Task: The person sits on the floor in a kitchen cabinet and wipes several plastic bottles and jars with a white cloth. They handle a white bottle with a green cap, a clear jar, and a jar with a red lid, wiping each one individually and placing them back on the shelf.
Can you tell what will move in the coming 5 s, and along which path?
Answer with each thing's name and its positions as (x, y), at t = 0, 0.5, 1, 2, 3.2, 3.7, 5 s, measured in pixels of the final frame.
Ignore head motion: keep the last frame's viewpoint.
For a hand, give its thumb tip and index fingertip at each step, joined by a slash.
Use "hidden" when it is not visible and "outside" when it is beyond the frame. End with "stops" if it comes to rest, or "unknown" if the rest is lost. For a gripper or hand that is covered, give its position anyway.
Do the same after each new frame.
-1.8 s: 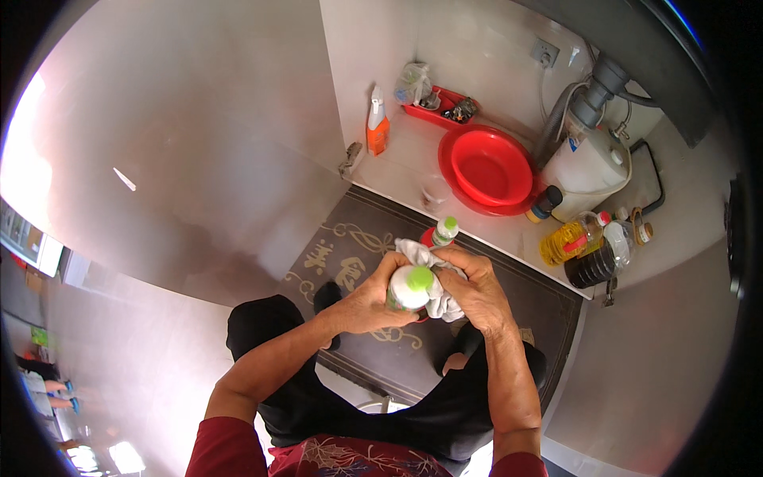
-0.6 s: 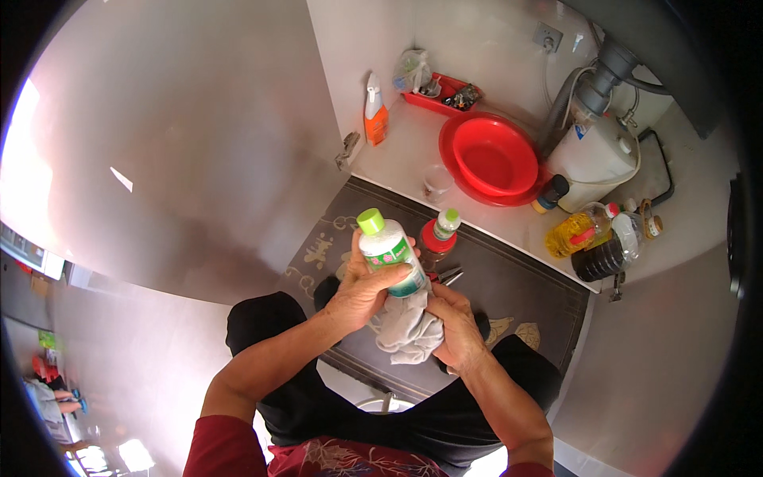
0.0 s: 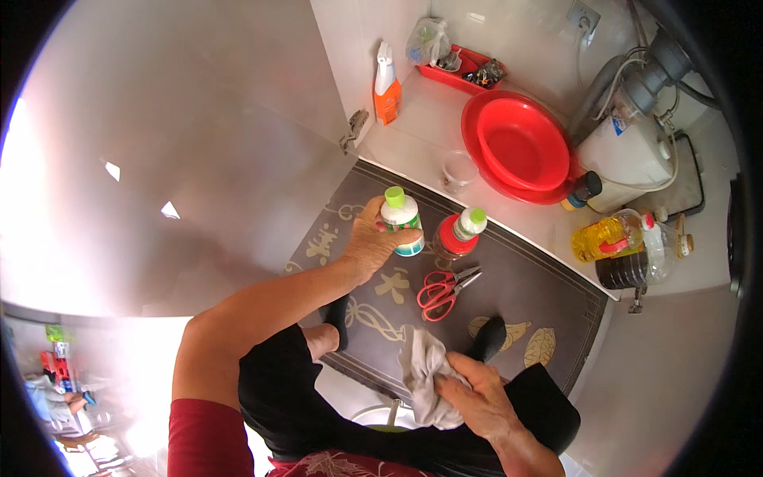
white bottle with green cap: (403, 223) (396, 167) (400, 121) (406, 118) stops
clear plastic jar: (458, 172) (458, 172) (458, 172) (458, 172) (484, 321) (500, 348) (471, 318)
white cloth: (429, 377) (447, 344) (460, 318) (462, 313) (505, 294) (536, 303) (509, 298)
left hand: (419, 234)/(402, 203) (409, 182)/(393, 161) (412, 136)/(397, 119) (461, 202)/(444, 155) (476, 349)/(504, 287) (476, 358)/(511, 295) (475, 345)/(474, 261)
right hand: (437, 382)/(432, 365) (461, 350)/(463, 355) (473, 331)/(463, 331) (476, 328)/(466, 324) (498, 328)/(502, 307) (517, 339)/(526, 318) (483, 344)/(486, 330)

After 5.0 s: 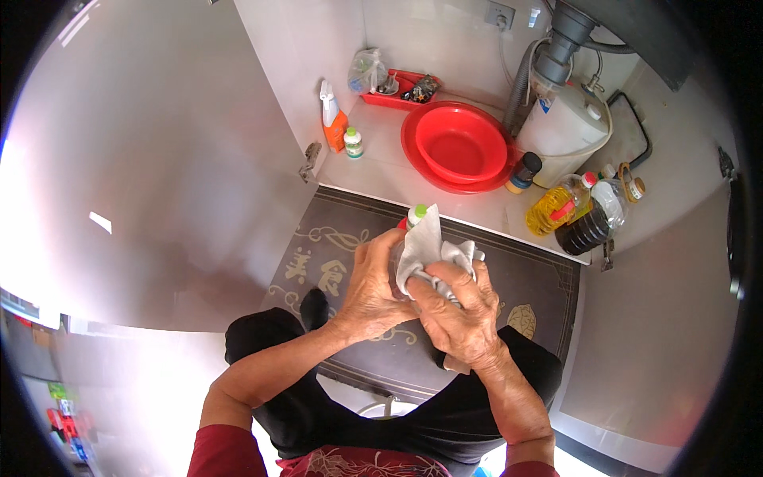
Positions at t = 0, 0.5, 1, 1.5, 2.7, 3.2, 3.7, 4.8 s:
clear plastic jar: (405, 274) (422, 266) (420, 266) (403, 254) (406, 316) (415, 340) (417, 305) (410, 284)
white cloth: (434, 254) (473, 256) (472, 267) (457, 250) (455, 294) (416, 317) (455, 285) (458, 261)
left hand: (426, 306)/(405, 235) (438, 298)/(414, 225) (421, 297)/(411, 220) (391, 252)/(408, 226) (405, 336)/(394, 237) (416, 360)/(410, 245) (413, 321)/(411, 240) (394, 276)/(416, 267)
right hand: (426, 298)/(418, 280) (472, 258)/(477, 233) (467, 256)/(467, 237) (440, 292)/(447, 272) (449, 306)/(437, 289) (411, 318)/(401, 309) (450, 289)/(442, 266) (446, 257)/(441, 229)

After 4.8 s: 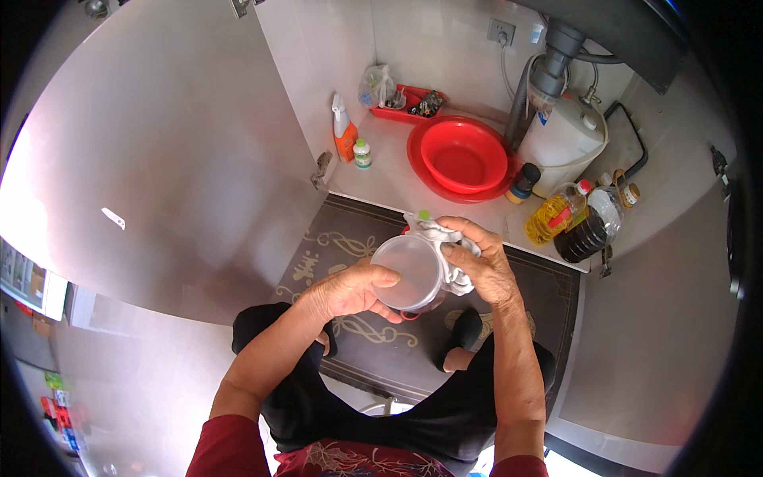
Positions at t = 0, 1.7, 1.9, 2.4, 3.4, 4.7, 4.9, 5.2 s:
clear plastic jar: (409, 274) (378, 238) (379, 242) (389, 252) (399, 261) (386, 245) (410, 275) (414, 312)
white cloth: (453, 254) (409, 287) (425, 294) (409, 305) (447, 272) (430, 292) (457, 269) (415, 281)
left hand: (394, 264)/(416, 261) (343, 227)/(387, 227) (340, 228)/(389, 231) (344, 234)/(379, 228) (416, 298)/(401, 237) (406, 279)/(374, 225) (418, 304)/(395, 247) (427, 332)/(430, 279)
right hand: (442, 250)/(437, 225) (417, 281)/(406, 261) (431, 283)/(422, 258) (416, 271)/(409, 250) (446, 273)/(450, 247) (445, 266)/(444, 254) (453, 276)/(461, 251) (422, 301)/(417, 281)

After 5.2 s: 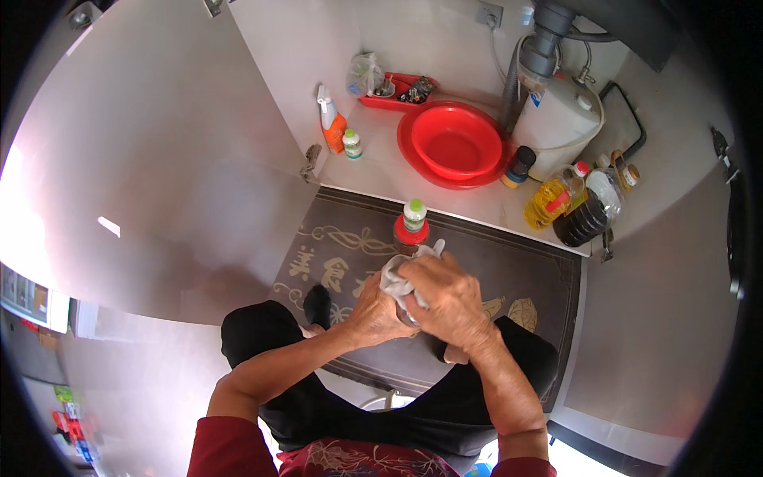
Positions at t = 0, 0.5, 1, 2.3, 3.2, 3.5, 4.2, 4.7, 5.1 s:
clear plastic jar: (408, 305) (424, 308) (410, 256) (371, 238) (364, 244) (342, 224) (340, 167) (345, 158) (348, 152)
white cloth: (405, 274) (455, 271) (455, 256) (418, 260) (393, 335) (403, 335) (410, 308) (415, 307) (414, 303)
left hand: (423, 325)/(423, 270) (421, 351)/(409, 247) (408, 286)/(391, 222) (392, 262)/(375, 210) (378, 257)/(357, 232) (355, 237)/(344, 225) (357, 183)/(329, 170) (361, 175)/(331, 161) (359, 169)/(326, 160)
right hand: (414, 294)/(407, 274) (457, 263)/(444, 245) (454, 242)/(455, 222) (411, 300)/(405, 277) (390, 340)/(387, 322) (403, 345)/(400, 327) (415, 322)/(410, 302) stops

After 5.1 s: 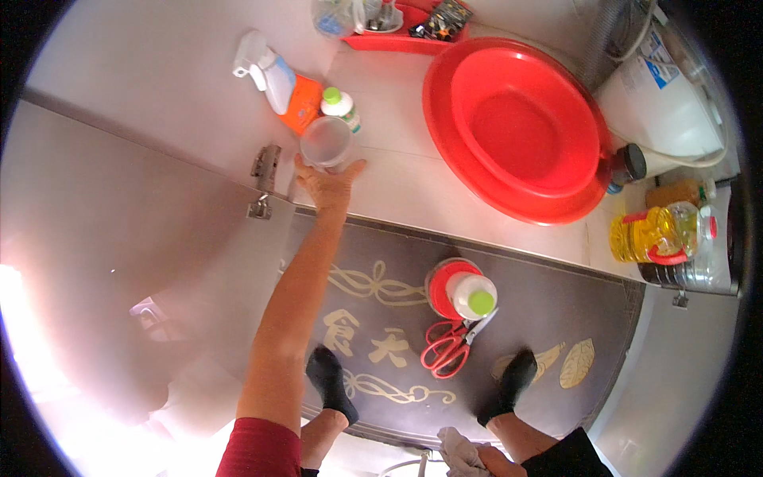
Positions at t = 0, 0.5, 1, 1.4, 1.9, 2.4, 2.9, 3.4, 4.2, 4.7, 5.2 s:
white bottle with green cap: (471, 296) (471, 296) (470, 301) (508, 435) outside outside hidden outside outside outside hidden
white cloth: (460, 454) (458, 476) outside outside outside outside outside outside outside outside outside
left hand: (357, 162)/(301, 153) (456, 332)/(434, 257) (480, 310)/(466, 269) (514, 411)/(514, 371) outside outside outside outside outside outside outside
right hand: outside/(460, 455) outside/(457, 476) outside outside/(595, 464) outside outside outside unknown

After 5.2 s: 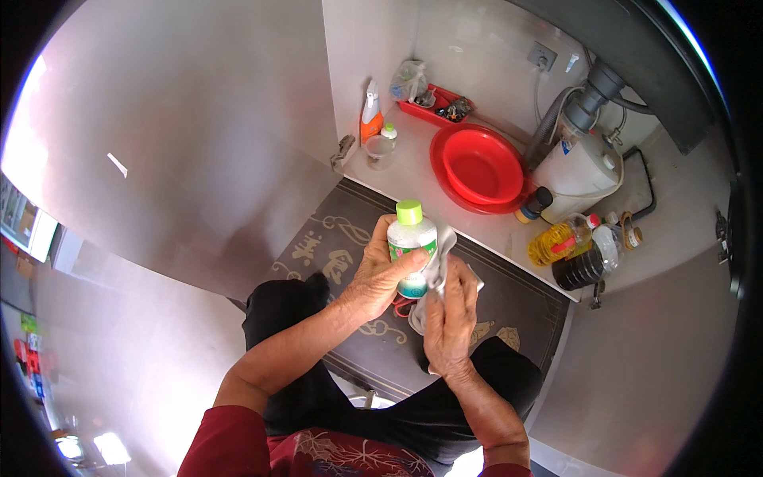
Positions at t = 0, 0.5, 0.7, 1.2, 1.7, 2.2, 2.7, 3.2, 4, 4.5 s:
white bottle with green cap: (411, 249) (429, 272) (429, 277) (403, 239) (395, 225) (402, 245) (421, 275) (414, 279) (424, 267) (414, 272)
white cloth: (438, 280) (456, 280) (452, 272) (414, 298) (414, 304) (430, 255) (457, 256) (454, 248) (455, 250) (446, 252)
left hand: (423, 249)/(412, 221) (443, 286)/(439, 238) (448, 302)/(435, 246) (417, 237)/(403, 212) (398, 215)/(378, 197) (415, 256)/(414, 226) (441, 295)/(424, 216) (426, 295)/(430, 218) (430, 272)/(429, 233) (437, 303)/(416, 243)
right hand: (431, 297)/(444, 258) (461, 266)/(458, 239) (456, 256)/(445, 238) (439, 268)/(431, 250) (426, 278)/(419, 268) (424, 280)/(439, 244) (455, 260)/(448, 233) (450, 259)/(449, 233) (451, 266)/(456, 239) (450, 261)/(443, 245)

